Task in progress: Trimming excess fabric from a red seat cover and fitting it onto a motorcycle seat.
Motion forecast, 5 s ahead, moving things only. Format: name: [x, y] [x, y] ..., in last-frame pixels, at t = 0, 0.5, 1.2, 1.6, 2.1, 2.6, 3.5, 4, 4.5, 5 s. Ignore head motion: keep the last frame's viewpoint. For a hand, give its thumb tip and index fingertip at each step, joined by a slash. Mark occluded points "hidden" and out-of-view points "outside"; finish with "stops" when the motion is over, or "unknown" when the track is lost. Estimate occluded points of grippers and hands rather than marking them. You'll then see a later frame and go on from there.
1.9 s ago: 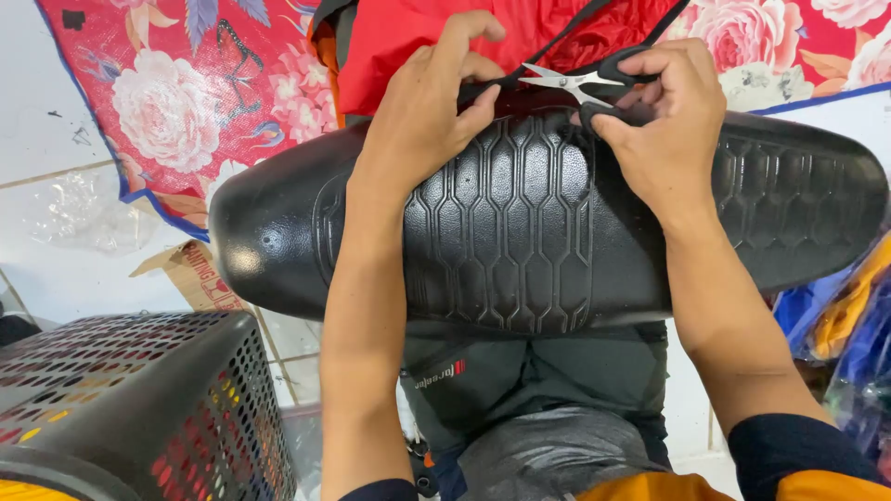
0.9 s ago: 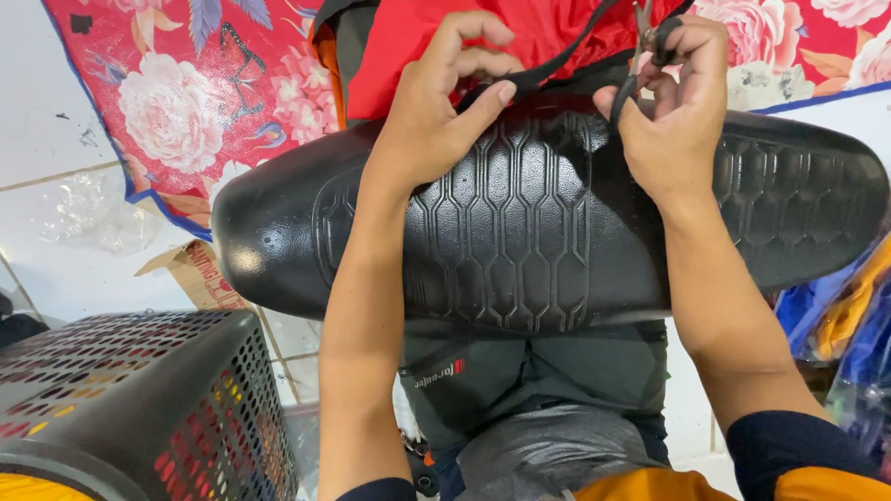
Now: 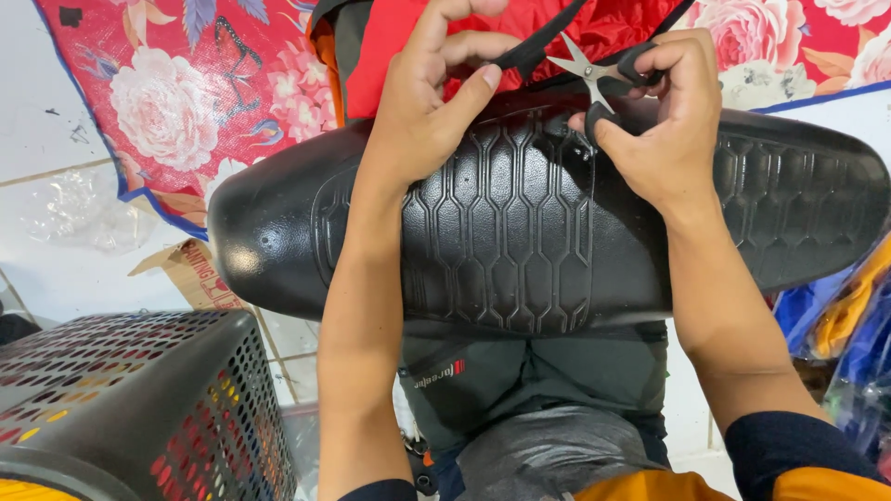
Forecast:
black-handled scissors: [594, 75] [521, 175] [490, 241] [495, 246] stops
red cover with black trim: [529, 31] [532, 23] [536, 17] [534, 17] [517, 10] [512, 6] [527, 4] [528, 25] [524, 21] [539, 13]
left hand: [493, 69]/[495, 16] [497, 52]/outside [500, 65]/outside [509, 107]/[506, 15] [480, 105]/[517, 15] [501, 87]/[538, 43] [487, 70]/[496, 62] [489, 79]/[488, 107] [514, 88]/[514, 87] [473, 58]/[497, 51]
right hand: [578, 109]/[641, 72] [524, 212]/[544, 146] [521, 253]/[520, 205] [530, 246]/[522, 209] [514, 80]/[548, 27] [575, 87]/[556, 93] [682, 22]/[664, 57] [678, 20]/[663, 63] [599, 62]/[597, 34] [601, 63]/[579, 58]

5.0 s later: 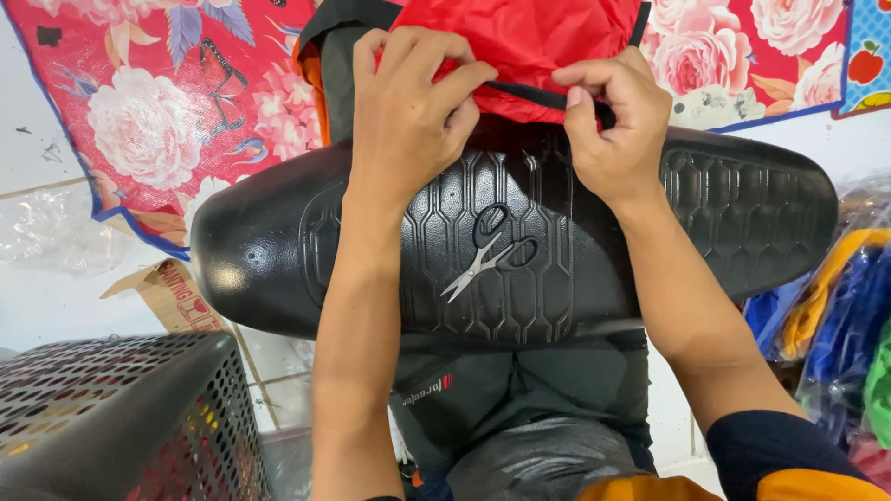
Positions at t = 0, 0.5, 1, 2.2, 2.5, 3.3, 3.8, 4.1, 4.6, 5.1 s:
red cover with black trim: [522, 42] [533, 43] [545, 47] [548, 41] [543, 40] [528, 52] [544, 34] [548, 43] [543, 49] [540, 49]
left hand: [463, 81]/[486, 75] [447, 53]/[469, 48] [470, 81]/[482, 57] [494, 138]/[509, 104] [452, 81]/[462, 81] [382, 71]/[410, 37] [430, 86]/[461, 32] [478, 73]/[474, 91] [497, 96]/[482, 86] [466, 91]/[471, 86]
right hand: [579, 87]/[559, 82] [610, 69]/[609, 65] [635, 47]/[638, 47] [532, 109]/[520, 101] [538, 91]/[525, 104] [562, 105]/[532, 134] [554, 90]/[544, 86] [599, 57]/[588, 62] [555, 85]/[551, 72] [576, 79]/[569, 78]

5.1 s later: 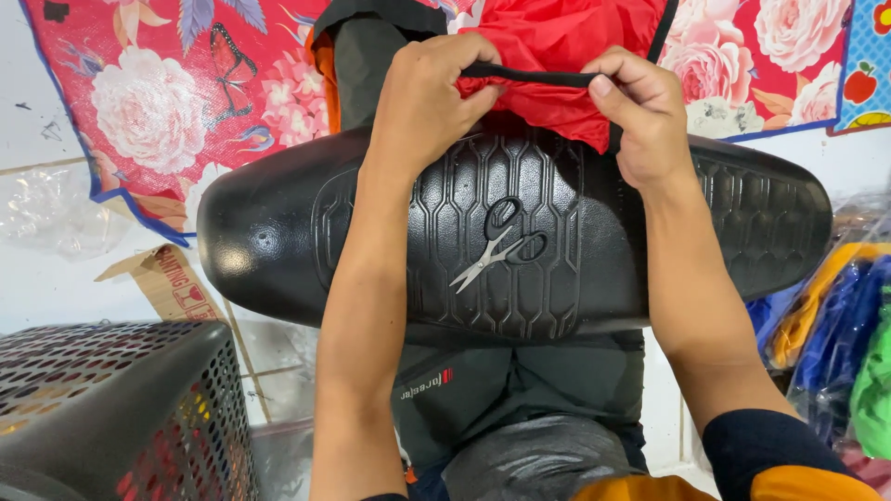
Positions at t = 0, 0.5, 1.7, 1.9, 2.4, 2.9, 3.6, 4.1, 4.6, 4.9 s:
red cover with black trim: [560, 49] [561, 42] [555, 48] [569, 56] [584, 50] [561, 48] [604, 53] [586, 47] [586, 45] [577, 39]
left hand: [484, 87]/[491, 82] [499, 108]/[509, 90] [446, 59]/[447, 48] [505, 111]/[502, 106] [511, 90]/[514, 91] [552, 131]/[548, 88] [542, 75]/[524, 69] [508, 88]/[539, 50] [507, 89]/[530, 34] [508, 92]/[539, 40]
right hand: [592, 81]/[584, 80] [540, 107]/[557, 78] [702, 69]/[688, 58] [722, 63]/[702, 55] [694, 73]/[715, 16] [591, 97]/[577, 89] [756, 58]/[736, 52] [685, 18]/[672, 19] [677, 45]/[681, 29] [597, 74]/[602, 55]

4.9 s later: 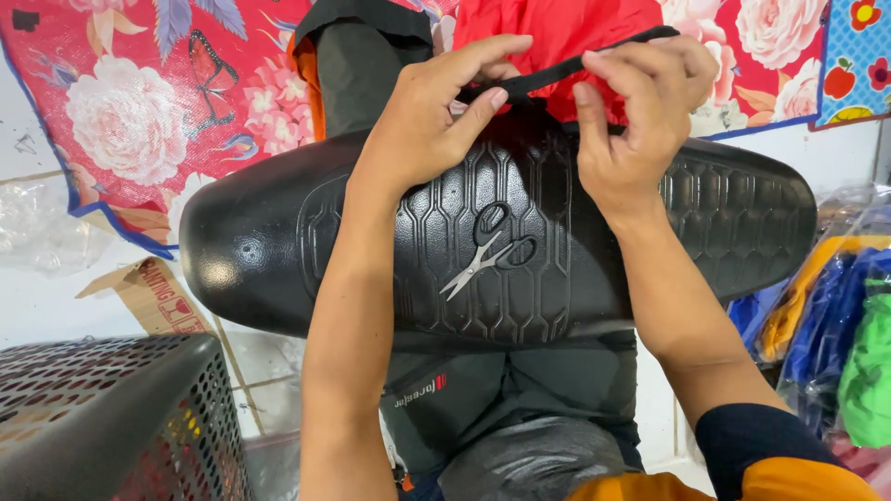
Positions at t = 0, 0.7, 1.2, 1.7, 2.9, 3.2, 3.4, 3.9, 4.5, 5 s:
red cover with black trim: [564, 42] [553, 45] stops
left hand: [496, 95]/[525, 43] [521, 109]/[534, 91] [530, 115]/[525, 106] [525, 116]/[529, 106] [521, 108]/[523, 99] [523, 116]/[525, 104] [529, 115]/[533, 109] [541, 126]/[543, 104] [524, 122]/[541, 95] [526, 115]/[530, 98]
right hand: [585, 77]/[589, 58] [558, 90]/[582, 66] [547, 95]/[548, 104] [545, 97]/[541, 111] [538, 97]/[549, 103] [543, 97]/[550, 113] [548, 92]/[553, 111] [553, 93]/[560, 105] [592, 73]/[586, 64] [539, 88]/[556, 80]

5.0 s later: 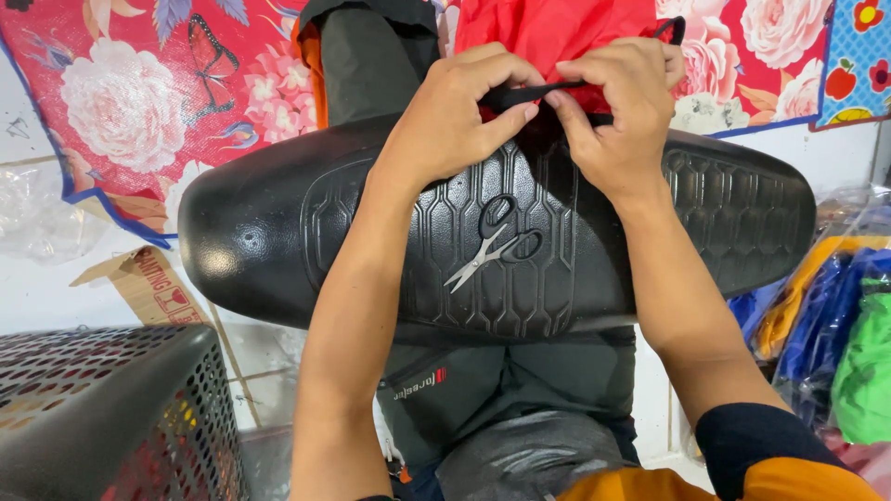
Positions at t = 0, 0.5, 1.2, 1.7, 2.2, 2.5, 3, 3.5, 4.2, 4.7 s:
red cover with black trim: [557, 39] [581, 49] [587, 45] [583, 45] [543, 41] [543, 40] [517, 26] [520, 23] [524, 34] [528, 35]
left hand: [534, 108]/[538, 90] [494, 81]/[518, 84] [474, 65]/[520, 51] [451, 37]/[494, 48] [419, 15]/[443, 18] [416, 21]/[446, 18] [460, 29]/[487, 21] [502, 50]/[522, 44] [515, 76]/[527, 46] [520, 86]/[529, 47]
right hand: [548, 80]/[565, 73] [529, 102]/[542, 135] [555, 110]/[567, 143] [581, 120]/[589, 155] [597, 116]/[603, 147] [598, 105]/[602, 135] [544, 90]/[574, 82] [569, 83]/[578, 81] [611, 63]/[595, 56] [611, 75]/[599, 49]

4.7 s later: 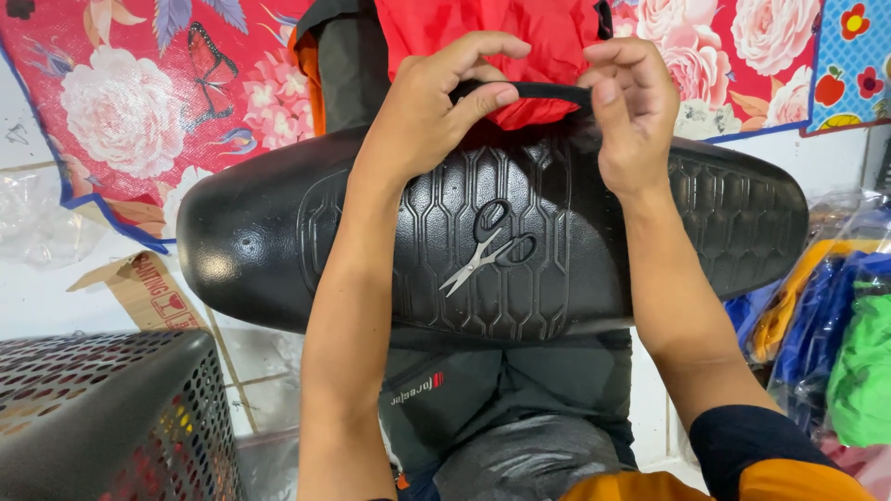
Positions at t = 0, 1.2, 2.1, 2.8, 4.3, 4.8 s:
red cover with black trim: [522, 42] [530, 44] [548, 41] [517, 41] [508, 48] [503, 42]
left hand: [515, 92]/[523, 54] [502, 76]/[517, 83] [476, 72]/[501, 55] [506, 70]/[515, 71] [487, 94]/[497, 67] [445, 78]/[468, 68]
right hand: [603, 81]/[592, 56] [629, 56]/[619, 88] [568, 92]/[560, 96] [610, 68]/[600, 76] [578, 81]/[572, 62] [518, 90]/[532, 88]

